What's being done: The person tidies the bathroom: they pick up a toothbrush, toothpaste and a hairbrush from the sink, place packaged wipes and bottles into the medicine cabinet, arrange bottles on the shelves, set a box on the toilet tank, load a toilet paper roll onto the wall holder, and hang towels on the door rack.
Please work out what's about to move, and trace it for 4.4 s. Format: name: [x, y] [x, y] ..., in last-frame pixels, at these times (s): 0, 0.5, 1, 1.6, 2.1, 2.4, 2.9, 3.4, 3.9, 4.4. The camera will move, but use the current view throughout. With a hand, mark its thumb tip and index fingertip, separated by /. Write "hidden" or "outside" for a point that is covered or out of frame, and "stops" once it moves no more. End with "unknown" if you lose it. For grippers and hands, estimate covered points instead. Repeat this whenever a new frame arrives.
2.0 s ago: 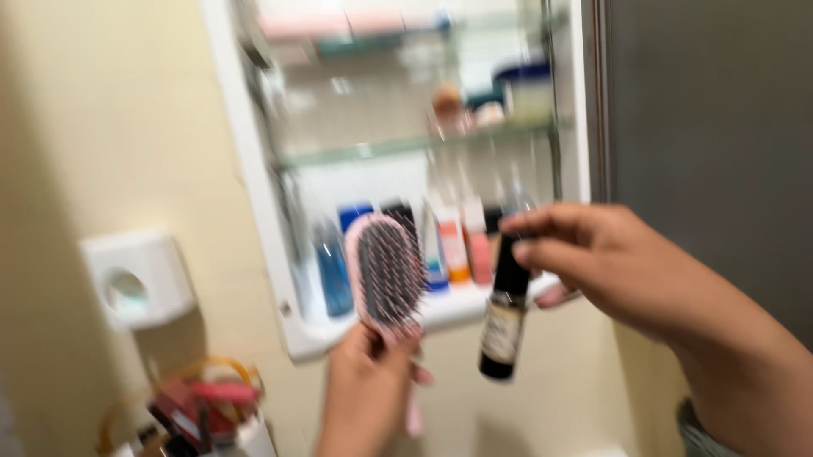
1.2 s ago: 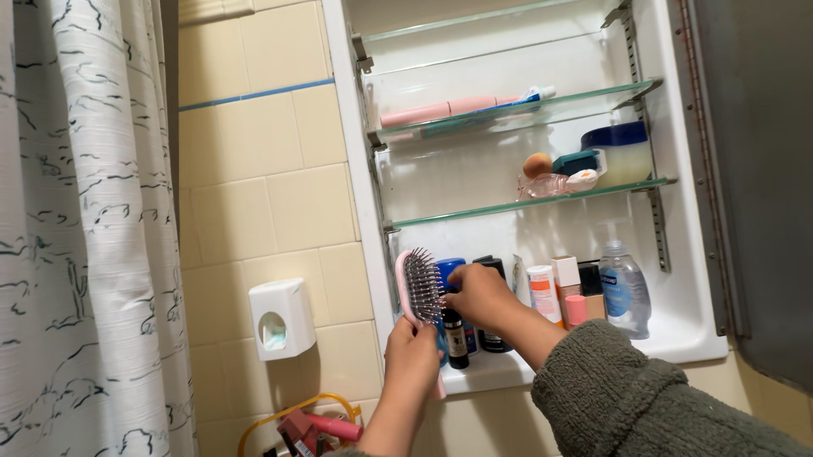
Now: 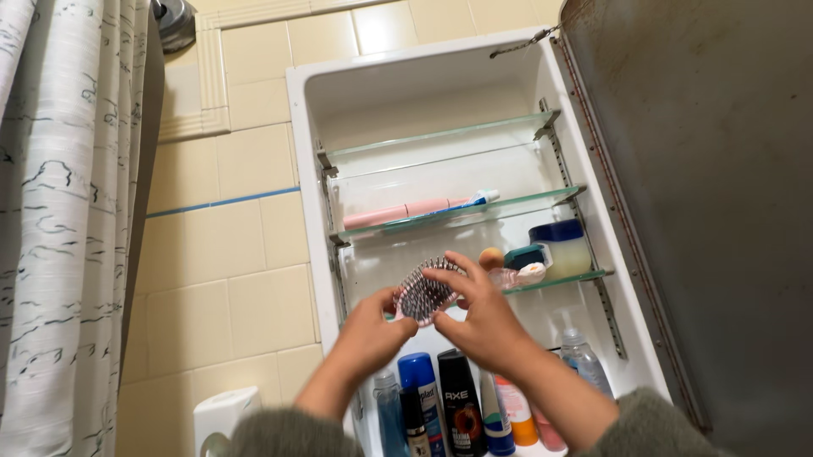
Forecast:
small white bottle with long copper cap: hidden hidden hidden hidden outside outside outside [416, 428] [465, 243] [470, 256]
small metal hair clip: hidden hidden hidden hidden outside outside outside outside [546, 269] [539, 264]
left hand: [410, 322]/[406, 293] [409, 300]/[411, 280] [401, 289]/[407, 267] [452, 387]/[450, 363] outside outside unknown
right hand: [432, 316]/[424, 271] [452, 289]/[449, 270] [449, 281]/[440, 266] [473, 345]/[475, 356] outside outside unknown

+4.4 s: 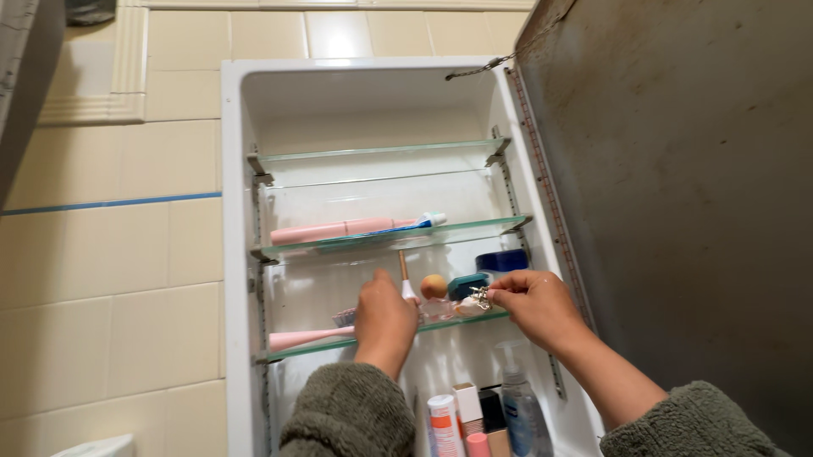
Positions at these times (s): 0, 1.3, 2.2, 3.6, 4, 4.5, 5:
small metal hair clip: [480, 297] [370, 325] hidden hidden [367, 317] stops
small clear bottle with purple label: hidden hidden hidden outside outside [529, 264] [421, 258]
left hand: [416, 297]/[392, 290] [341, 328]/[345, 313] outside outside outside [431, 341]/[427, 317] [304, 330]/[306, 311]
right hand: [488, 293]/[489, 294] [386, 322]/[383, 318] outside outside outside [528, 256]/[536, 246] [426, 250]/[433, 242]

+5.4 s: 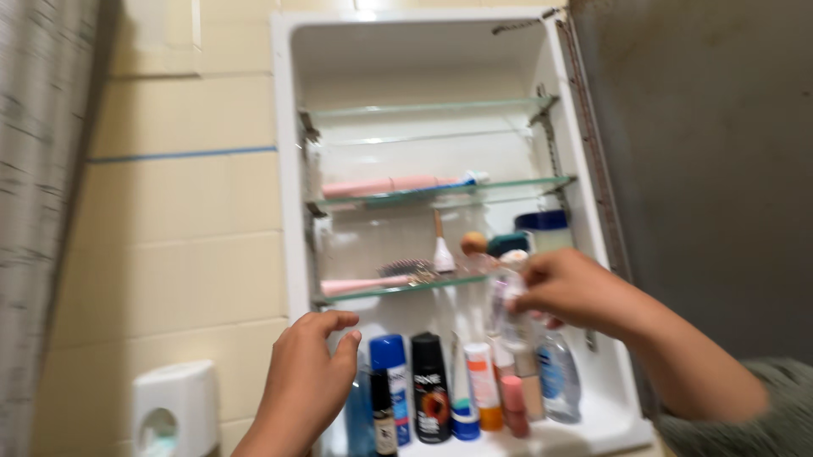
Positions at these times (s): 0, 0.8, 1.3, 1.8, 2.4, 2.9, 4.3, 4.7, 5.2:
small clear bottle with purple label: [509, 305] [582, 363] [590, 370] hidden hidden [588, 412] hidden hidden hidden
red wipes pack with white oval label: outside outside outside outside outside outside outside [335, 56] [318, 84]
left hand: [357, 331]/[354, 316] [564, 448]/[556, 438] [538, 445]/[532, 440] outside outside outside [376, 21]/outside [316, 102]/[304, 83] [314, 142]/[316, 119]
right hand: [511, 302]/[525, 305] [590, 366]/[590, 353] [590, 365]/[600, 352] outside outside outside outside [330, 49]/[370, 24] [326, 105]/[328, 76]

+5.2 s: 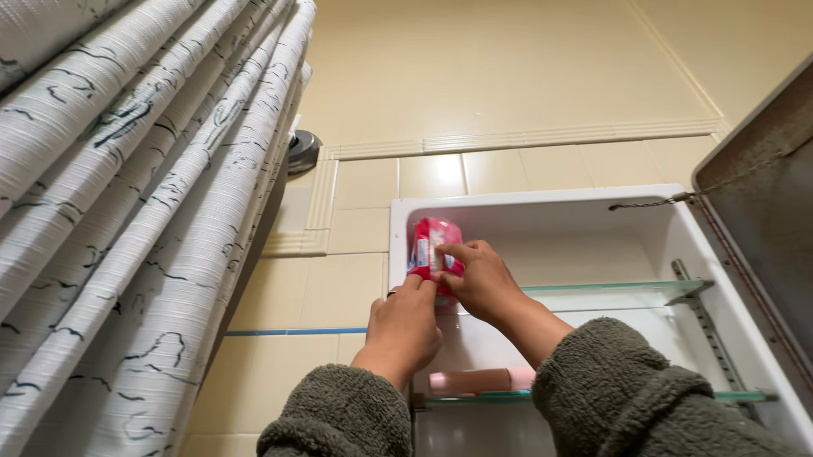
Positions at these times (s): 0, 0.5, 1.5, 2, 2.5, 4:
red wipes pack with white oval label: [436, 258] [447, 247] [463, 262] [478, 273] stops
left hand: [426, 319]/[430, 293] [439, 308]/[435, 269] [443, 320]/[447, 288] [478, 303]/[480, 272] unknown
right hand: [440, 276]/[443, 247] [495, 284]/[502, 257] [501, 276]/[495, 261] [518, 273]/[517, 266] unknown

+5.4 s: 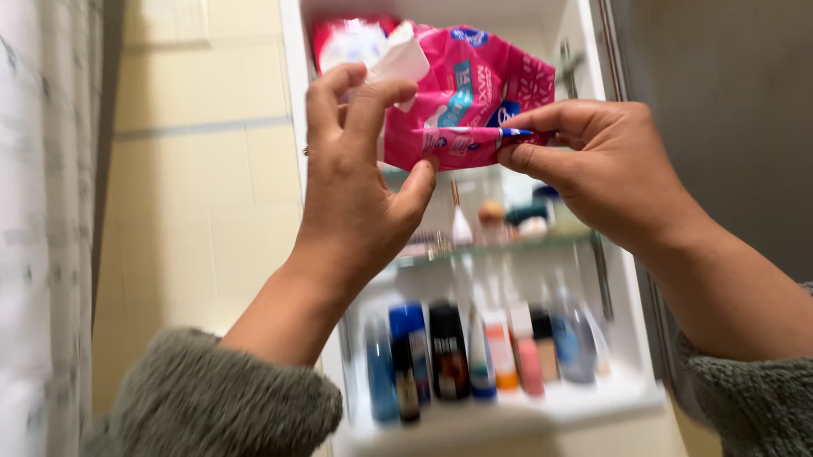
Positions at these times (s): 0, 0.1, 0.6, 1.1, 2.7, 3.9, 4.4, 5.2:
torn-open pink pad bag: [460, 99] [448, 35] outside [436, 33] hidden hidden hidden hidden
pink and blue Maxi Pads pack: outside outside outside outside outside outside outside [627, 210]
left hand: [420, 164]/[407, 97] [415, 122]/[403, 52] [429, 71]/[414, 34] [436, 87]/[430, 72] [516, 326]/[529, 312] outside outside [560, 295]/[496, 207]
right hand: [510, 153]/[503, 133] [497, 115]/[489, 100] [487, 50]/[486, 43] [467, 65]/[470, 59] [585, 355]/[551, 360] outside outside [708, 230]/[710, 198]

